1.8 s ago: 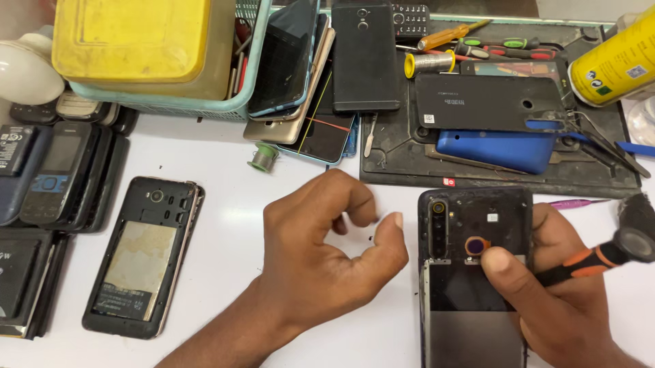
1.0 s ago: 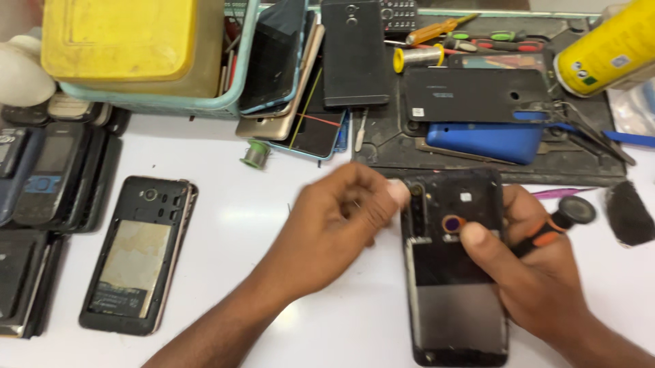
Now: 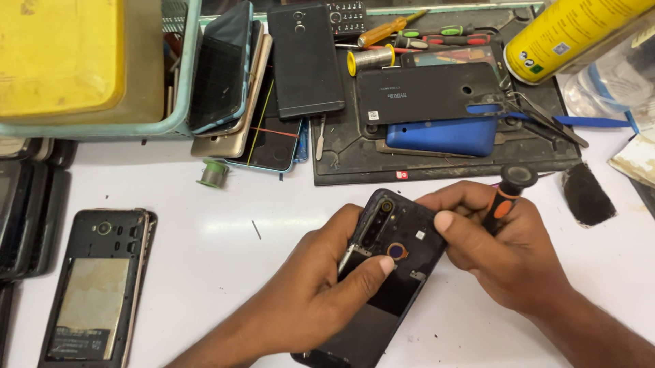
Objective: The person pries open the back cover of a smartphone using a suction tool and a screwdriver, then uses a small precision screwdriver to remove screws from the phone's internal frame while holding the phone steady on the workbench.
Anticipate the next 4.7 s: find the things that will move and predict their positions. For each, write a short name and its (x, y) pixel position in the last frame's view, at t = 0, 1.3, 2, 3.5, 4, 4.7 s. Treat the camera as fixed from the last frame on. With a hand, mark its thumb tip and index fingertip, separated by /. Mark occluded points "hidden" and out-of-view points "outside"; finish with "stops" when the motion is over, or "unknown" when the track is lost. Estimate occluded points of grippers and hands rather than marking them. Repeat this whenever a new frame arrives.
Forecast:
black smartphone with exposed back and fingerprint sensor: (372, 286) (369, 308) (365, 305) (369, 320) stops
black and orange screwdriver: (495, 217) (478, 223) (482, 240) (466, 239) (461, 241) (462, 235)
left hand: (385, 264)/(384, 248) (387, 282)/(378, 266) (391, 274)/(381, 259) (395, 290)/(378, 280) (399, 289)/(378, 274) (391, 298)/(373, 284)
right hand: (446, 221)/(422, 214) (429, 208)/(430, 239) (433, 224)/(418, 230) (425, 219)/(424, 242) (418, 222)/(413, 242) (424, 220)/(425, 245)

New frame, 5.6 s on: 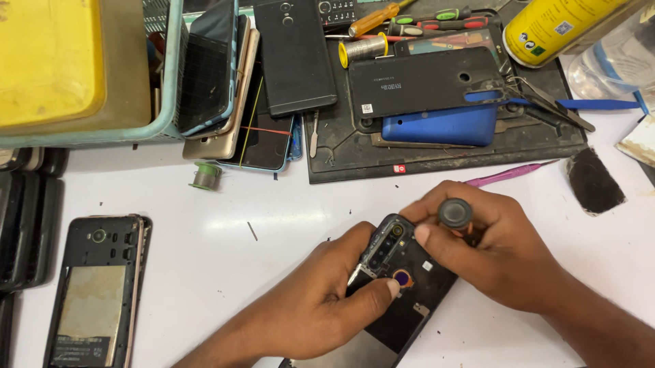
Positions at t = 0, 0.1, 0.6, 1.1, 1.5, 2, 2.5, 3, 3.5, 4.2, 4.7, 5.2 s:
black smartphone with exposed back and fingerprint sensor: (372, 314) (374, 318) (369, 313) (357, 325) (357, 323) (337, 242) (296, 181) (319, 207) (337, 231) (310, 196) (302, 192) (313, 182)
black and orange screwdriver: (467, 233) (471, 238) (466, 235) (435, 275) (472, 238) (482, 178) (469, 216) (483, 238) (463, 239) (527, 188) (471, 221) (454, 239)
left hand: (393, 288)/(380, 280) (394, 292)/(382, 283) (395, 286)/(384, 279) (388, 300)/(368, 288) (386, 300)/(379, 286) (288, 190)/(348, 157) (349, 193)/(351, 136) (384, 215)/(375, 142) (406, 240)/(408, 165) (371, 225)/(370, 150) (358, 223)/(367, 151) (347, 225)/(382, 161)
right hand: (425, 234)/(413, 229) (423, 237)/(420, 237) (425, 243)/(415, 221) (424, 266)/(429, 247) (432, 222)/(447, 226) (435, 171)/(429, 195) (428, 207)/(418, 193) (426, 211)/(429, 196) (420, 228)/(444, 221) (490, 190)/(480, 200) (416, 228)/(430, 247) (410, 252)/(419, 267)

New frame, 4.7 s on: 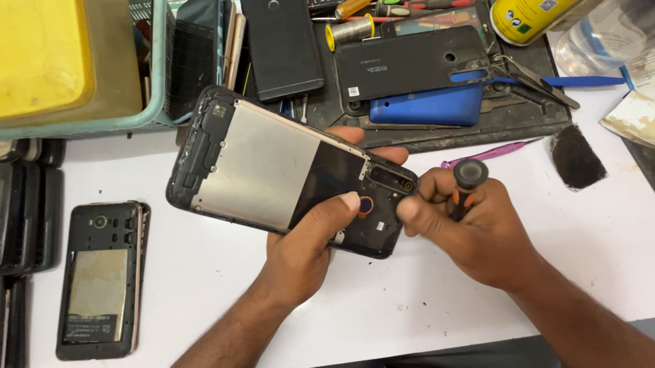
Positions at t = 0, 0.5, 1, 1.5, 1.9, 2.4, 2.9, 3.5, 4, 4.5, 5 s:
black smartphone with exposed back and fingerprint sensor: (295, 176) (306, 166) (335, 158) (390, 197) (391, 198) (393, 200) (393, 199) (395, 198) (390, 201) stops
black and orange screwdriver: (460, 200) (444, 218) (478, 204) (514, 325) (496, 328) (512, 335) (495, 336) (487, 340) (475, 338) (479, 326) (471, 325)
left hand: (347, 204)/(356, 134) (337, 206)/(371, 144) (353, 188)/(377, 145) (389, 229)/(380, 179) (385, 231)/(356, 182) (392, 232)/(358, 189) (381, 229)/(351, 192) (386, 226)/(355, 189) (380, 227)/(350, 188) (381, 226)/(348, 186) (387, 226)/(353, 189)
right hand: (407, 208)/(420, 226) (401, 232)/(410, 245) (441, 207)/(413, 231) (460, 310)/(440, 294) (437, 322)/(424, 301) (450, 332)/(436, 310) (434, 333)/(422, 313) (426, 338)/(412, 310) (409, 338)/(396, 306) (419, 321)/(405, 303) (409, 320)/(397, 304)

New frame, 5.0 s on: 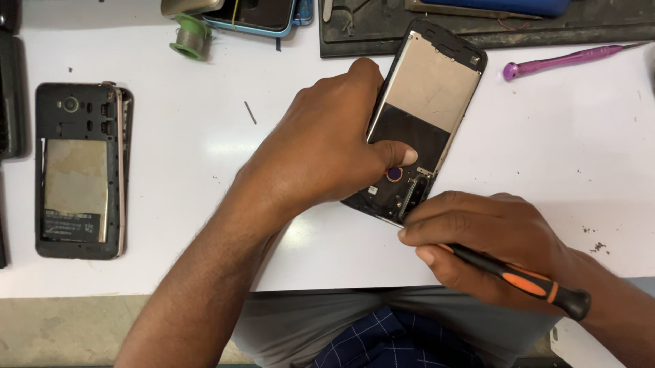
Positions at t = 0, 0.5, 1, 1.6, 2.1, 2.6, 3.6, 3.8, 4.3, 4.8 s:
black smartphone with exposed back and fingerprint sensor: (418, 126) (421, 127) (422, 127) (434, 137) (437, 136) (434, 133) (431, 134) (423, 132) (402, 45) (369, 35)
black and orange screwdriver: (491, 266) (490, 262) (476, 259) (464, 257) (508, 261) (506, 263) (491, 257) (575, 212) (528, 183) (455, 166)
left hand: (411, 154)/(375, 108) (415, 157)/(379, 112) (414, 158)/(378, 116) (419, 171)/(384, 130) (433, 170)/(393, 124) (428, 167)/(393, 125) (429, 166)/(392, 120) (421, 149)/(400, 126) (393, 68)/(422, 35) (345, 34)/outside
right hand: (422, 255)/(411, 238) (422, 252)/(410, 237) (411, 260)/(398, 232) (406, 262)/(390, 232) (437, 251)/(426, 240) (432, 246)/(423, 241) (426, 258)/(411, 238) (569, 184)/(501, 200) (489, 146)/(453, 166) (395, 159)/(404, 177)

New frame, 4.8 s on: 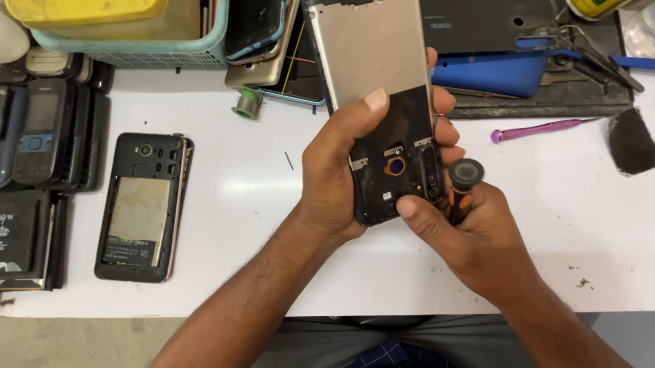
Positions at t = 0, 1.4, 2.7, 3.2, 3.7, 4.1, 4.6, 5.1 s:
black smartphone with exposed back and fingerprint sensor: (384, 102) (361, 102) (353, 99) (363, 106) (355, 103) (355, 102) (350, 98) (342, 95)
black and orange screwdriver: (456, 209) (436, 256) (449, 258) (411, 249) (447, 262) (414, 263) (392, 328) (426, 270)
left hand: (370, 105)/(422, 67) (362, 77)/(416, 75) (352, 85)/(386, 61) (386, 107)/(414, 94) (366, 101)/(410, 78) (381, 102)/(405, 93) (372, 91)/(400, 88) (365, 98)/(393, 81)
right hand: (404, 201)/(412, 218) (400, 212)/(400, 188) (400, 215)/(406, 192) (385, 212)/(403, 206) (395, 223)/(406, 200) (393, 214)/(395, 201) (366, 287)/(376, 285) (383, 221)/(393, 209)

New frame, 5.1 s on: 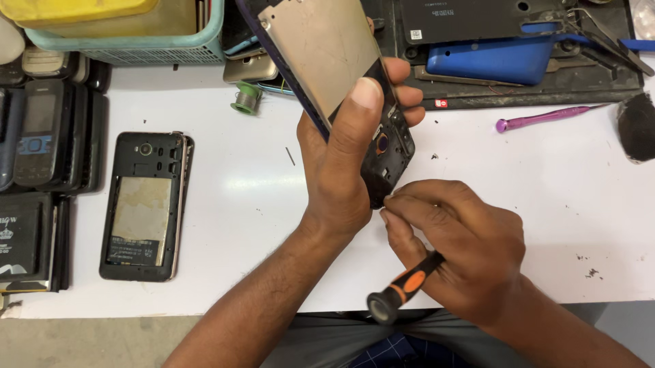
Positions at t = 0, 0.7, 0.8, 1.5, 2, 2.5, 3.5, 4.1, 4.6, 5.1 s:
black smartphone with exposed back and fingerprint sensor: (343, 88) (346, 91) (355, 91) (356, 98) (350, 97) (367, 101) (373, 88) (388, 96) (382, 95) (362, 89)
black and orange screwdriver: (432, 264) (462, 277) (489, 242) (444, 198) (523, 172) (480, 197) (464, 193) (497, 208) (505, 200) (490, 174)
left hand: (366, 90)/(394, 72) (326, 74)/(388, 36) (323, 72)/(396, 38) (394, 120)/(415, 93) (340, 86)/(417, 80) (357, 91)/(411, 51) (351, 77)/(414, 50) (376, 72)/(444, 80) (360, 80)/(428, 53) (345, 73)/(427, 87)
right hand: (387, 215)/(396, 203) (424, 221)/(440, 243) (444, 197)/(453, 217) (410, 179)/(430, 169) (482, 166)/(476, 178) (436, 196)/(426, 221) (426, 198)/(439, 207) (444, 205)/(436, 226) (445, 194)/(454, 219) (444, 178)/(432, 189)

